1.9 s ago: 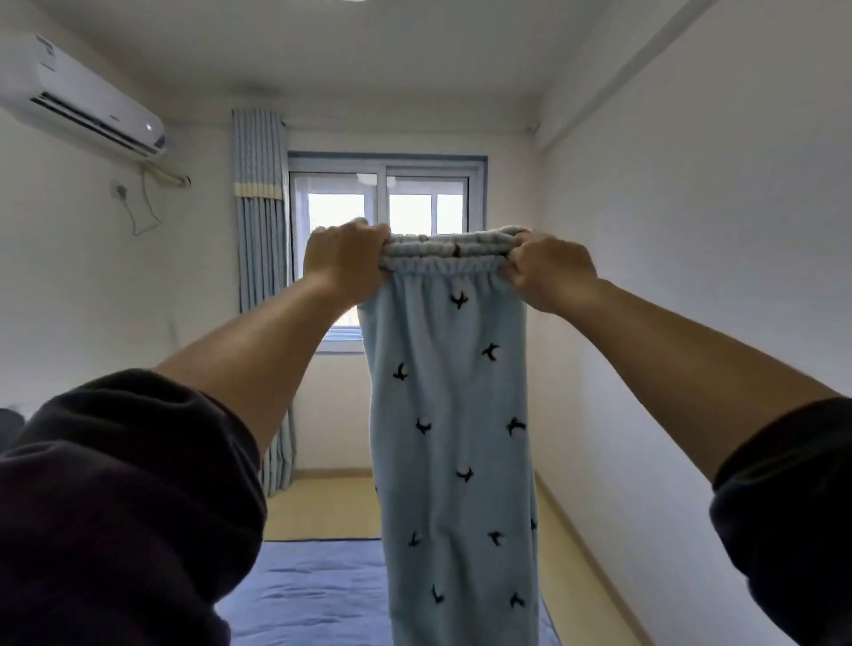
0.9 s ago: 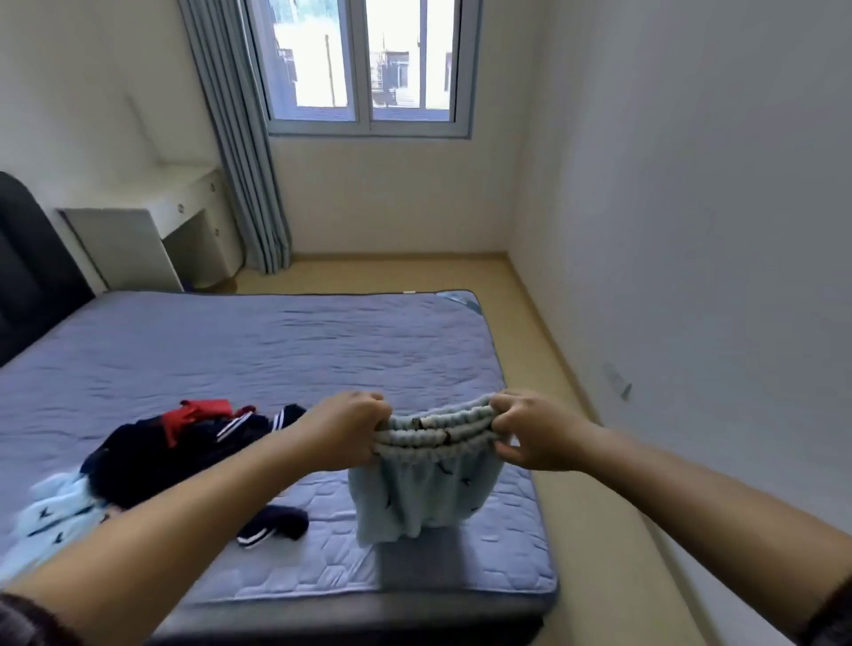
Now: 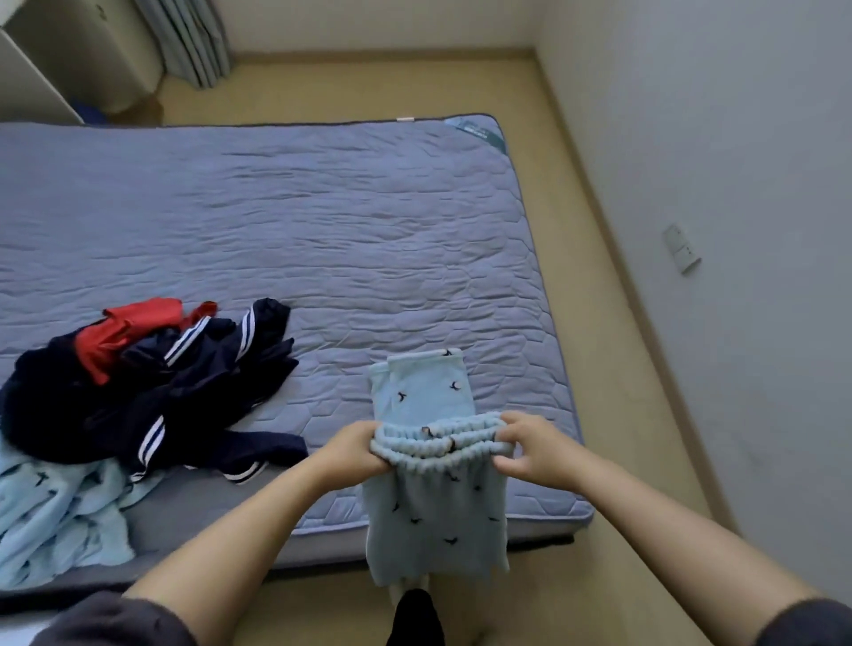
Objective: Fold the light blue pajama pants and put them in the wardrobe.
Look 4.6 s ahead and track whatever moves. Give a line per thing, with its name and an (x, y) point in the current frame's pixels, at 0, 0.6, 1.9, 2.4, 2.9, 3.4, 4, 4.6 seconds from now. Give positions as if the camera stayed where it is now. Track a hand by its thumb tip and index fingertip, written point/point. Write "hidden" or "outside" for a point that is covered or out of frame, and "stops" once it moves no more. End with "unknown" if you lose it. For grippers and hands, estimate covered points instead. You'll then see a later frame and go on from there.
light blue pajama pants: (435, 493) (429, 422) (418, 383) (427, 279) (443, 390) (437, 242) (425, 396) (428, 446)
left hand: (399, 460)/(408, 438) (401, 368)/(400, 369) (397, 345)/(386, 328) (391, 297)/(379, 251) (400, 294)/(390, 277) (406, 296)/(391, 247) (406, 488)/(402, 457) (410, 528)/(403, 514)
right hand: (495, 457)/(519, 460) (454, 363)/(461, 346) (449, 334)/(446, 322) (476, 279)/(469, 250) (476, 287)/(471, 282) (481, 288)/(491, 250) (460, 476)/(462, 449) (480, 526)/(471, 506)

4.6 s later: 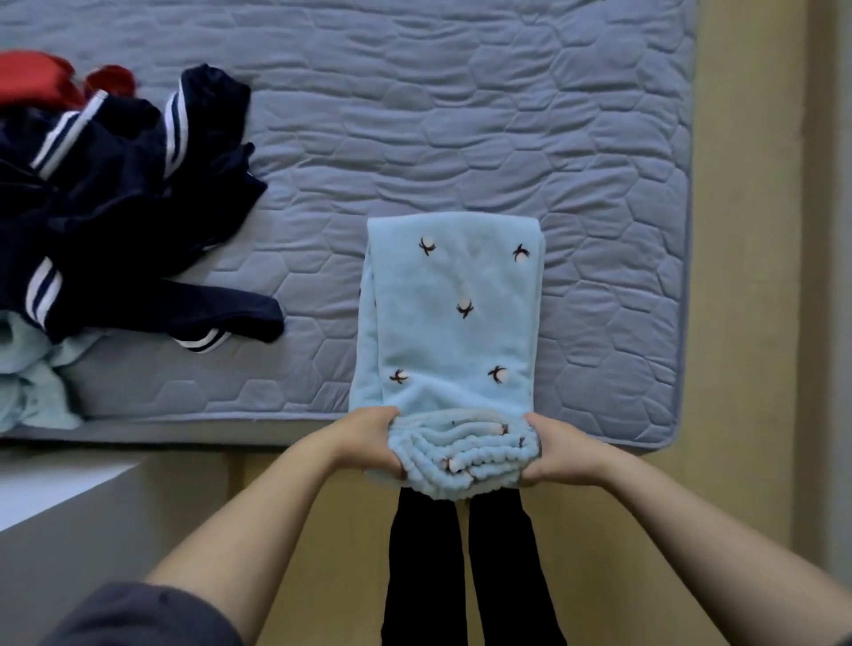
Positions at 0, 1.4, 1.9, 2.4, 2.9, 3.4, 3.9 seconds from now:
light blue pajama pants: (451, 346) (452, 281) (454, 277) (451, 282) (453, 307) (364, 575) hidden
left hand: (410, 470)/(405, 441) (419, 204)/(417, 207) (440, 237)/(440, 207) (438, 246)/(419, 204) (384, 308)/(363, 301) outside/(116, 603) unknown
right hand: (517, 477)/(506, 440) (495, 218)/(501, 212) (469, 248)/(478, 211) (469, 253)/(479, 213) (525, 304)/(541, 283) (681, 480)/(570, 426) unknown

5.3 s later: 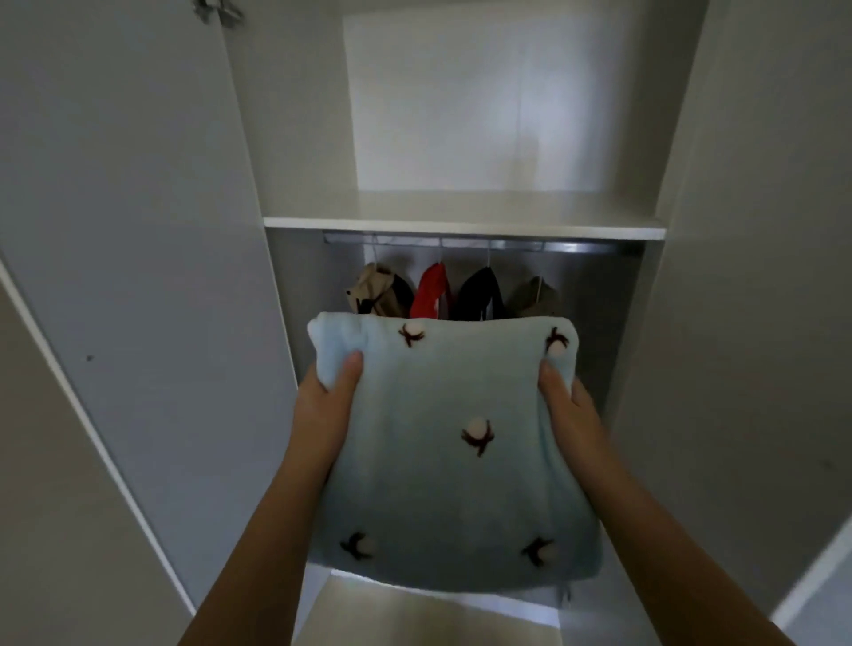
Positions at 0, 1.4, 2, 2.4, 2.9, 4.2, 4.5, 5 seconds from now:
light blue pajama pants: (453, 450) (405, 168) (399, 179) (380, 177) (378, 173) (381, 176) (371, 162) (361, 153)
left hand: (353, 350)/(351, 346) (415, 181)/(426, 160) (391, 203)/(401, 172) (366, 201)/(378, 169) (366, 199)/(374, 167) (362, 155)/(353, 157) (386, 173)/(380, 169) (499, 243)/(505, 222)
right hand: (544, 356)/(532, 348) (429, 177)/(425, 162) (401, 185)/(405, 171) (376, 180)/(388, 167) (374, 179)/(387, 167) (409, 168)/(419, 173) (418, 175)/(429, 167) (527, 241)/(541, 215)

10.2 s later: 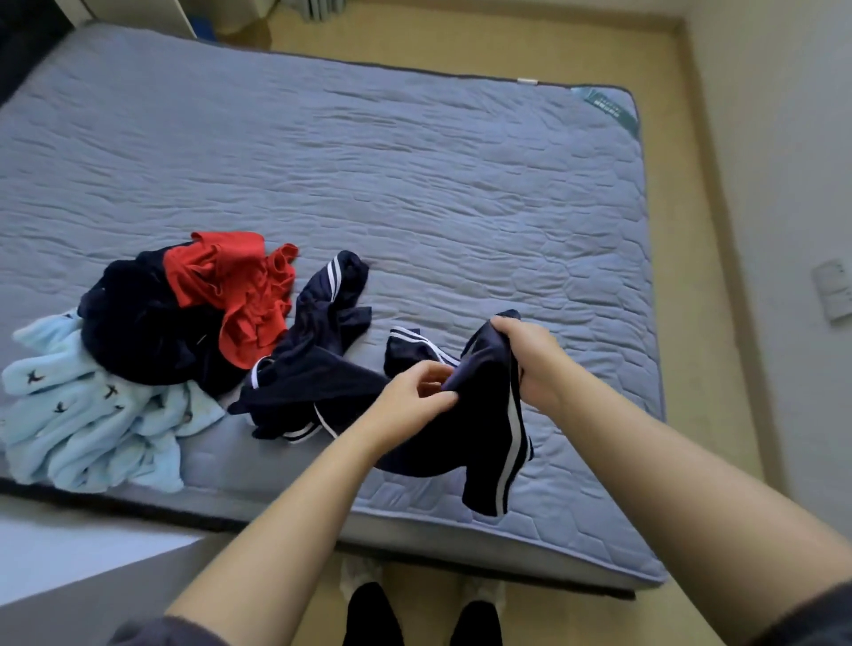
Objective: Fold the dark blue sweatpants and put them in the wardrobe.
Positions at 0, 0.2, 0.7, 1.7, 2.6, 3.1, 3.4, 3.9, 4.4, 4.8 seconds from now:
dark blue sweatpants with white stripes: (453, 420) (471, 407) (502, 432) (548, 478) (472, 464) (486, 365) (518, 339) (514, 292) (545, 307) (592, 310)
left hand: (453, 402)/(459, 380) (473, 382)/(477, 400) (526, 318)/(567, 325) (745, 199)/outside (525, 93)/(567, 140) outside outside unknown
right hand: (484, 324)/(480, 335) (521, 308)/(505, 318) (686, 468)/(681, 471) unknown

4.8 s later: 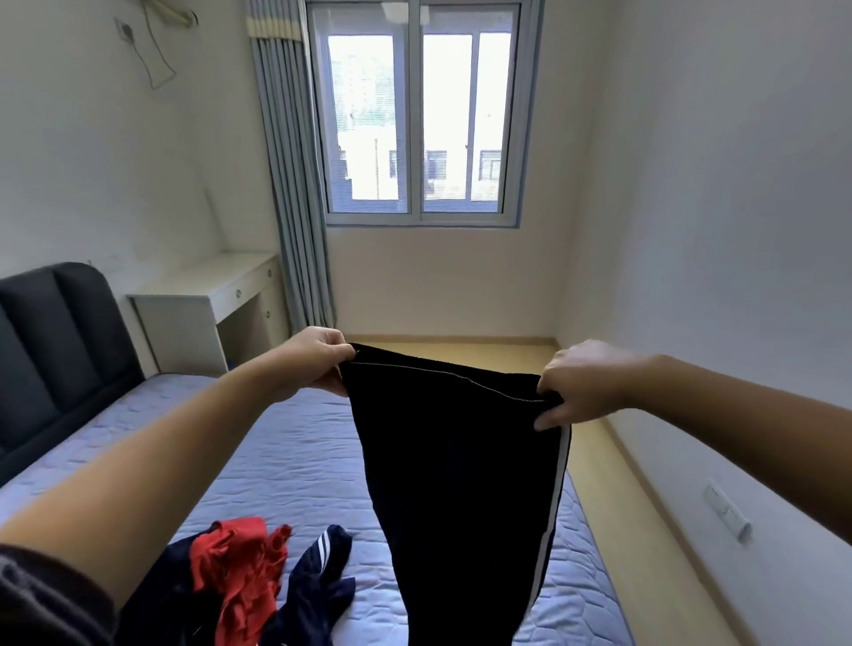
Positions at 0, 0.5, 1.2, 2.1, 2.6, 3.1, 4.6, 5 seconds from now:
dark blue sweatpants with white stripes: (463, 513) (473, 519) (467, 523) (465, 528) (471, 545) (469, 568) (456, 572) (463, 576)
left hand: (353, 352)/(350, 361) (401, 377)/(425, 365) (428, 352)/(434, 363) (436, 394)/(426, 382) (414, 413)/(421, 417) (410, 453)/(428, 451) (360, 438)/(380, 447) (364, 491)/(333, 485)
right hand: (531, 423)/(567, 402) (540, 393)/(558, 397) (480, 377)/(510, 395) (446, 383)/(451, 396) (448, 405)/(454, 417) (450, 442)/(454, 447) (508, 451)/(512, 461) (555, 446)/(574, 445)

